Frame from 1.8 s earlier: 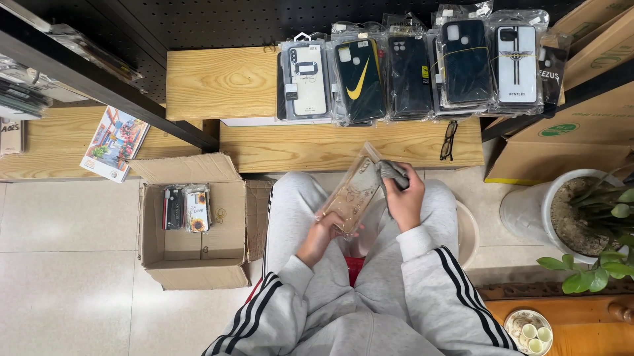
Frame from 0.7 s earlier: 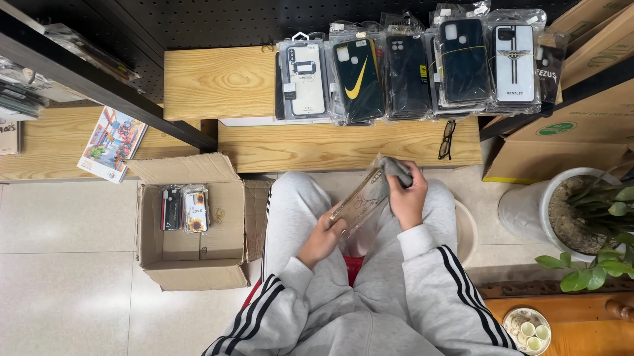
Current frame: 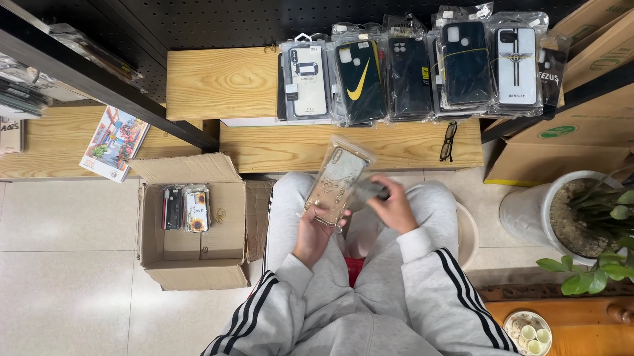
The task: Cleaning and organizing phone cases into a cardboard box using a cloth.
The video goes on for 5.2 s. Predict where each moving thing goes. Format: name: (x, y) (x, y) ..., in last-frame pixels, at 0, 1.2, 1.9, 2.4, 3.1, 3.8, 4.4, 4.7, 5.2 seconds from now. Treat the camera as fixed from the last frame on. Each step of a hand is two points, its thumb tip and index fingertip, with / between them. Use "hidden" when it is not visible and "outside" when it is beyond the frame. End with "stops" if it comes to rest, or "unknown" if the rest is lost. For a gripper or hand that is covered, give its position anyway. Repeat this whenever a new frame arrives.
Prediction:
clear gold-trimmed phone case in plastic sleeve: (336, 183) (349, 193) (343, 187) (356, 200) (346, 183) (357, 192) (359, 190) (363, 199) (355, 196)
gray cloth: (369, 190) (366, 186) (374, 180) (367, 185) (378, 176) (367, 188) (354, 200) (391, 171) (372, 182)
left hand: (324, 208)/(337, 197) (340, 225)/(350, 199) (352, 207)/(328, 175) (342, 205)/(339, 189) (331, 195)/(328, 178) (347, 208)/(346, 197) (345, 211)/(352, 201) (349, 216)/(357, 205) (344, 212)/(348, 195)
right hand: (363, 200)/(365, 180) (357, 198)/(361, 177) (364, 185)/(368, 175) (361, 195)/(360, 180) (372, 189)/(373, 172) (364, 200)/(360, 180) (353, 210)/(346, 195) (383, 175)/(389, 165) (366, 191)/(368, 173)

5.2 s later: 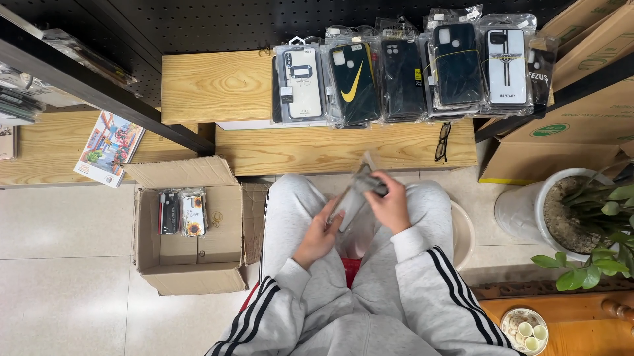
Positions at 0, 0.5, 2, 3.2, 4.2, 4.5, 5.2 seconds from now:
clear gold-trimmed phone case in plastic sleeve: (353, 198) (356, 200) (363, 235) (346, 213) (369, 244) (371, 239) (366, 226)
gray cloth: (369, 184) (372, 181) (376, 222) (372, 229) (397, 216) (402, 215) (368, 229)
left hand: (342, 213)/(346, 196) (345, 214)/(350, 198) (355, 255)/(355, 224) (338, 237)/(327, 213) (362, 268)/(361, 227) (362, 264)/(360, 224) (364, 255)/(360, 222)
right hand: (364, 193)/(366, 175) (366, 190)/(369, 174) (370, 232)/(376, 212) (368, 240)/(368, 222) (389, 226)/(396, 209) (392, 221)/(402, 206) (366, 240)/(364, 221)

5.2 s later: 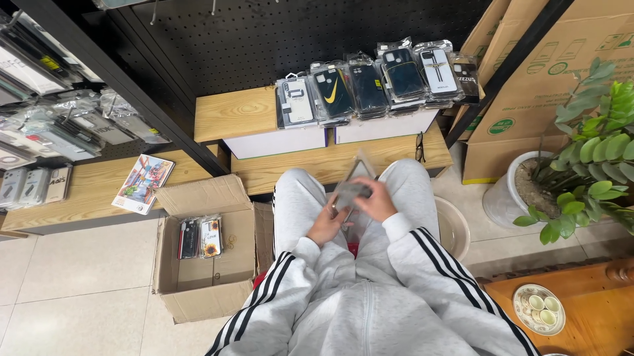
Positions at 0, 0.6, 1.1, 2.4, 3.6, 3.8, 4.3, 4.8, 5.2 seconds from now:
gray cloth: (353, 190) (353, 189) (356, 188) (377, 171) (379, 171) (348, 196) (350, 193) (359, 188) (383, 171)
left hand: (351, 209)/(346, 187) (345, 203)/(336, 180) (344, 203)/(336, 180) (328, 194)/(331, 192) (351, 205)/(350, 187) (346, 205)/(344, 184) (357, 213)/(346, 182) (355, 214)/(347, 184) (356, 221)/(353, 190)
right hand: (353, 200)/(348, 183) (350, 199)/(348, 184) (352, 197)/(352, 182) (370, 176)/(376, 163) (375, 178)/(377, 162) (349, 204)/(339, 190) (349, 201)/(342, 187) (354, 197)/(351, 180) (377, 178)/(381, 164)

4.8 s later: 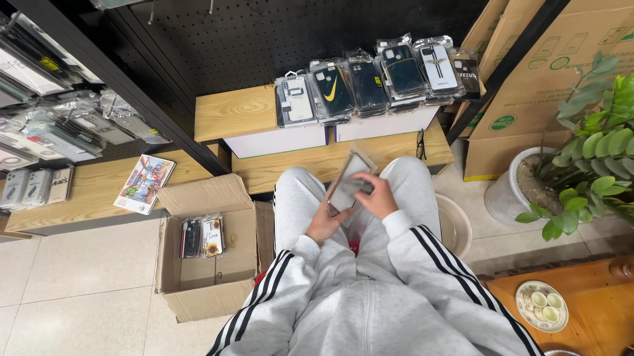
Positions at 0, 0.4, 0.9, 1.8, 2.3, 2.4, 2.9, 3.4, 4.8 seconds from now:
clear gold-trimmed phone case in plastic sleeve: (350, 182) (356, 188) (355, 187) (337, 172) (354, 184) (353, 183) (349, 181) (316, 162) (212, 117)
gray cloth: (358, 185) (382, 167) (382, 165) (358, 180) (353, 187) (350, 189) (345, 194) (376, 169) (364, 168)
left hand: (354, 210)/(345, 181) (355, 218)/(352, 187) (353, 215)/(351, 187) (341, 201)/(336, 187) (351, 215)/(350, 193) (351, 212)/(350, 190) (348, 211)/(344, 182) (316, 190)/(312, 178) (252, 114)/(244, 107)
right hand: (354, 194)/(350, 177) (377, 174)/(380, 160) (376, 172)/(382, 158) (354, 188)/(353, 172) (352, 196)/(346, 178) (349, 197)/(344, 182) (347, 203)/(338, 187) (370, 171)/(375, 162) (356, 166)/(361, 158)

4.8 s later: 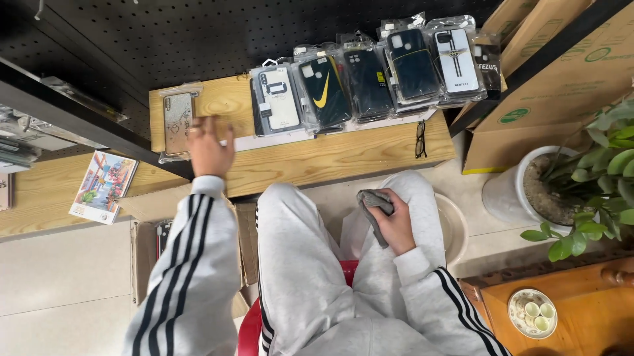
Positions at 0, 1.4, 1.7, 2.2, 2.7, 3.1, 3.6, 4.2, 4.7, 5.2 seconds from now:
gray cloth: (374, 205) (359, 243) (392, 207) (386, 208) (377, 215) (367, 222) (367, 219) (389, 207) (387, 208) (375, 219)
white phone case in retail package: (278, 98) (337, 224) (361, 236) (355, 233) (357, 235) (355, 232) (357, 239) (363, 250) (364, 248) (359, 251)
left hand: (230, 127)/(219, 117) (330, 244)/(312, 213) (348, 257)/(338, 218) (343, 253)/(333, 215) (348, 254)/(338, 216) (349, 252)/(341, 215) (348, 256)/(340, 219) (357, 268)/(352, 229) stops
right hand: (365, 203)/(371, 191) (362, 249)/(352, 234) (390, 217)/(394, 198) (384, 218)/(389, 199) (376, 224)/(378, 205) (365, 232)/(362, 214) (363, 229)/(363, 211) (381, 212)/(390, 197) (381, 216)/(388, 199) (369, 226)/(372, 206)

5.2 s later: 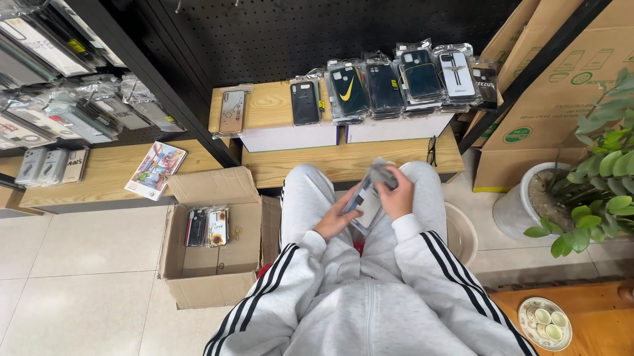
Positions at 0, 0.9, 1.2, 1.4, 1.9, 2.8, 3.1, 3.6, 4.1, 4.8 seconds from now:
gray cloth: (382, 177) (363, 191) (397, 174) (368, 189) (373, 185) (360, 195) (396, 174) (395, 174) (381, 178) (391, 174)
white phone case in retail package: (368, 197) (361, 185) (373, 194) (362, 186) (363, 189) (365, 189) (370, 199) (371, 200) (364, 194) (359, 188)
left hand: (365, 211)/(363, 182) (356, 202)/(347, 177) (364, 214)/(365, 184) (359, 205)/(356, 178) (354, 211)/(358, 186) (358, 211)/(358, 185) (363, 215)/(367, 187) (361, 214)/(364, 187) (357, 210)/(357, 184) (342, 201)/(343, 179)
right hand: (377, 183)/(380, 167) (364, 200)/(359, 185) (392, 179)/(395, 163) (366, 197)/(361, 180) (371, 193)/(368, 176) (363, 204)/(357, 188) (389, 178)/(394, 166) (388, 178)/(395, 165) (378, 187)/(380, 171) (382, 180)/(389, 167)

